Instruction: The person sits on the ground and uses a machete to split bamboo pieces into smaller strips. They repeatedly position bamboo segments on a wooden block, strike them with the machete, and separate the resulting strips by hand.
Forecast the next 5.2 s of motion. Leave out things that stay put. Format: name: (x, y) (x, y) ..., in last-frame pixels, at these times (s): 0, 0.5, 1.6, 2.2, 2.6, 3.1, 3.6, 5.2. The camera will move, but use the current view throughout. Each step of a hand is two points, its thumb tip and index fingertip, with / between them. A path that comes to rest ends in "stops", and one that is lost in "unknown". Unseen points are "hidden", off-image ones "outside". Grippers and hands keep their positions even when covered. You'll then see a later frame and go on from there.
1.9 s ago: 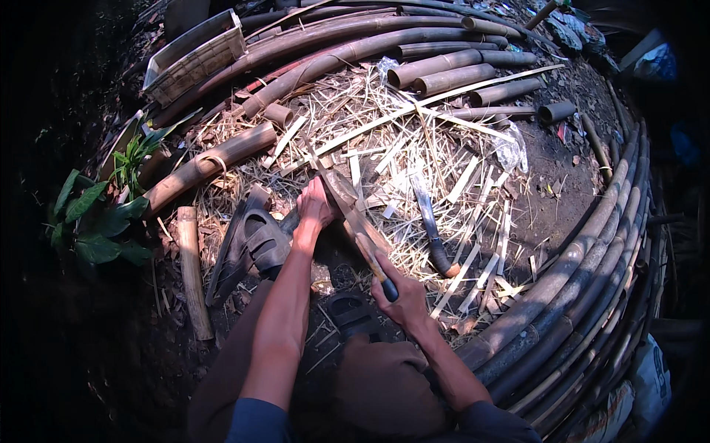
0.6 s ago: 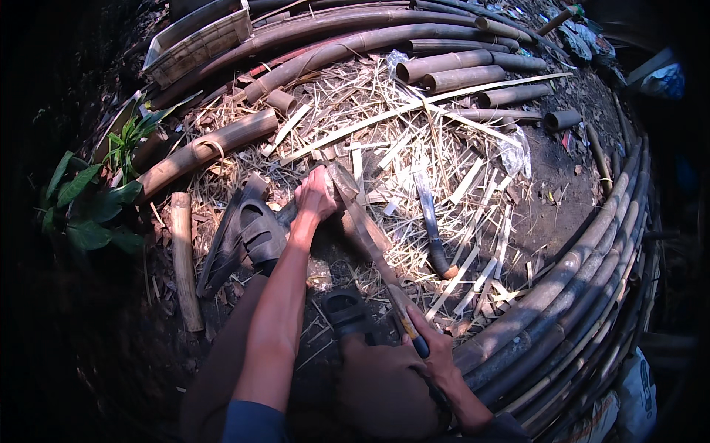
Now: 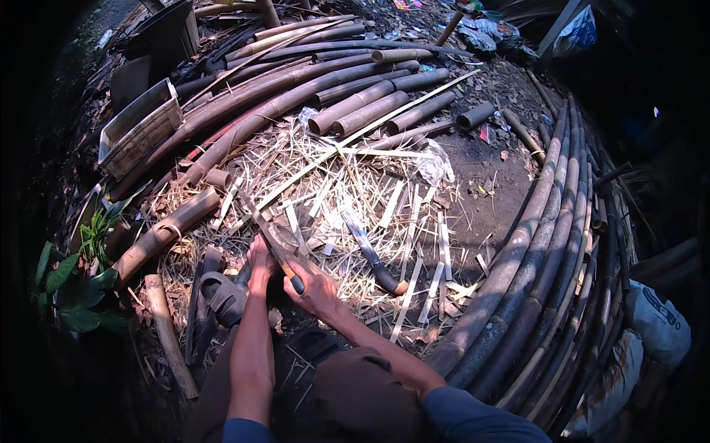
hand saw with black and orange handle: (272, 239) (264, 226) (263, 239) (276, 240) (278, 244) (283, 259) (266, 237) (295, 278)
right hand: (285, 281)/(288, 257) (278, 276)/(281, 255) (308, 295)/(310, 273) (297, 294)/(307, 262) (282, 291)/(290, 263) (304, 309)/(306, 284) (280, 283)/(282, 259) (315, 310)/(311, 286)

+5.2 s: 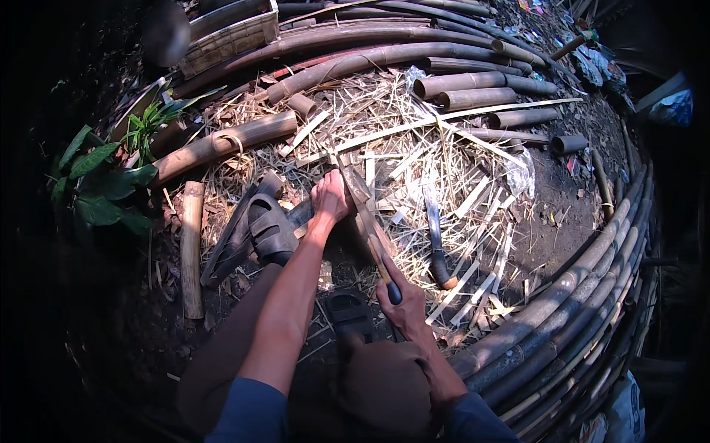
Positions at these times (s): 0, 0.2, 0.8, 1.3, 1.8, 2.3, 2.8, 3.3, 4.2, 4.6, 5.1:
hand saw with black and orange handle: (368, 233) (375, 235) (371, 206) (368, 200) (371, 203) (371, 201) (377, 219) (377, 223) (369, 203) (360, 201) (391, 249)
short dark green bamboo segment: (302, 213) (305, 210) (317, 208) (314, 208) (316, 209) (317, 209) (316, 209) (316, 210) (314, 207) (311, 213) (314, 208)
left hand: (351, 190)/(338, 174) (352, 190)/(347, 172) (355, 192)/(352, 173) (358, 194)/(353, 176) (355, 193)/(350, 175) (358, 192)/(353, 175) (356, 195)/(354, 177) (356, 196)/(352, 177) stops
right hand: (375, 274)/(382, 247) (389, 284)/(398, 257) (377, 243)/(383, 219) (378, 246)/(386, 221) (376, 247)/(384, 222) (376, 246)/(385, 220) (388, 270)/(397, 244) (386, 273)/(394, 246) (376, 241)/(384, 218) (368, 237)/(377, 213) (404, 308)/(411, 280)

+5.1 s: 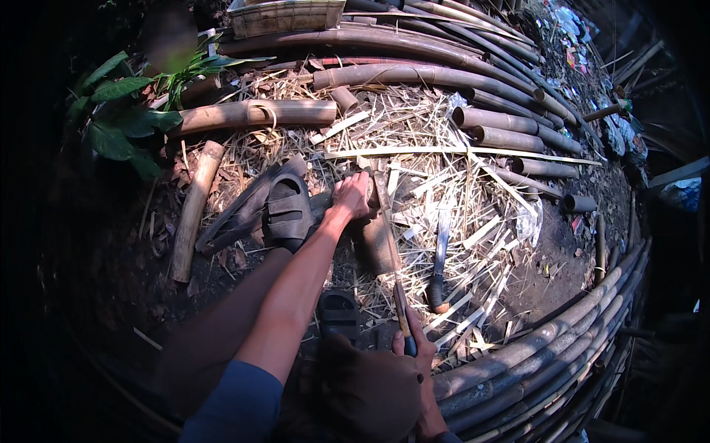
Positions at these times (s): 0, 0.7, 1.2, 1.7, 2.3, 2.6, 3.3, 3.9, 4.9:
hand saw with black and orange handle: (395, 264) (377, 231) (376, 225) (380, 226) (382, 220) (381, 188) stops
short dark green bamboo segment: (322, 205) (310, 206) (311, 203) (314, 203) (309, 195) (313, 196) (307, 190) (310, 192) (314, 198)
left hand: (363, 201)/(361, 181) (362, 199)/(361, 182) (360, 205)/(361, 181) (359, 204)/(358, 181) (362, 203)/(360, 181) (357, 199)/(350, 181) (347, 201)/(340, 182) (344, 204)/(337, 183) (357, 198)/(354, 172)
right hand: (396, 323)/(408, 297) (391, 283)/(402, 260) (388, 276)/(398, 255) (382, 277)/(394, 253) (380, 276)/(394, 254) (365, 238)/(384, 214) (360, 235)/(376, 213) (364, 238)/(378, 215) (372, 254)/(386, 231)

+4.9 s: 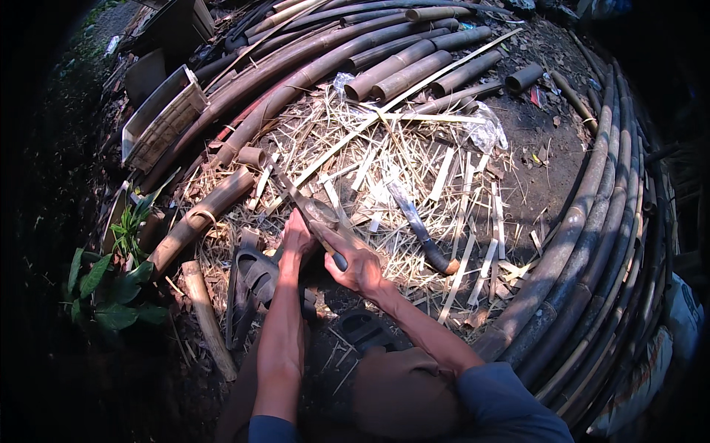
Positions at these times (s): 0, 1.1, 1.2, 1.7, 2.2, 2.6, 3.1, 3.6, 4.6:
hand saw with black and orange handle: (304, 213) (322, 231) (357, 270) (363, 275) (307, 218) (359, 270) (366, 268) (362, 269) (368, 274)
left hand: (313, 229)/(296, 210) (320, 234)/(299, 212) (317, 239)/(295, 213) (320, 241)/(297, 212) (313, 221)/(301, 210) (317, 234)/(299, 210) (319, 234)/(299, 212) (321, 235)/(298, 210) (324, 239)/(298, 210)
right hand: (339, 272)/(336, 246) (349, 279)/(347, 254) (382, 318)/(378, 292) (387, 319)/(382, 292) (327, 249)/(325, 224) (387, 314)/(383, 286) (390, 314)/(386, 286) (387, 312)/(383, 285) (393, 317)/(390, 289)

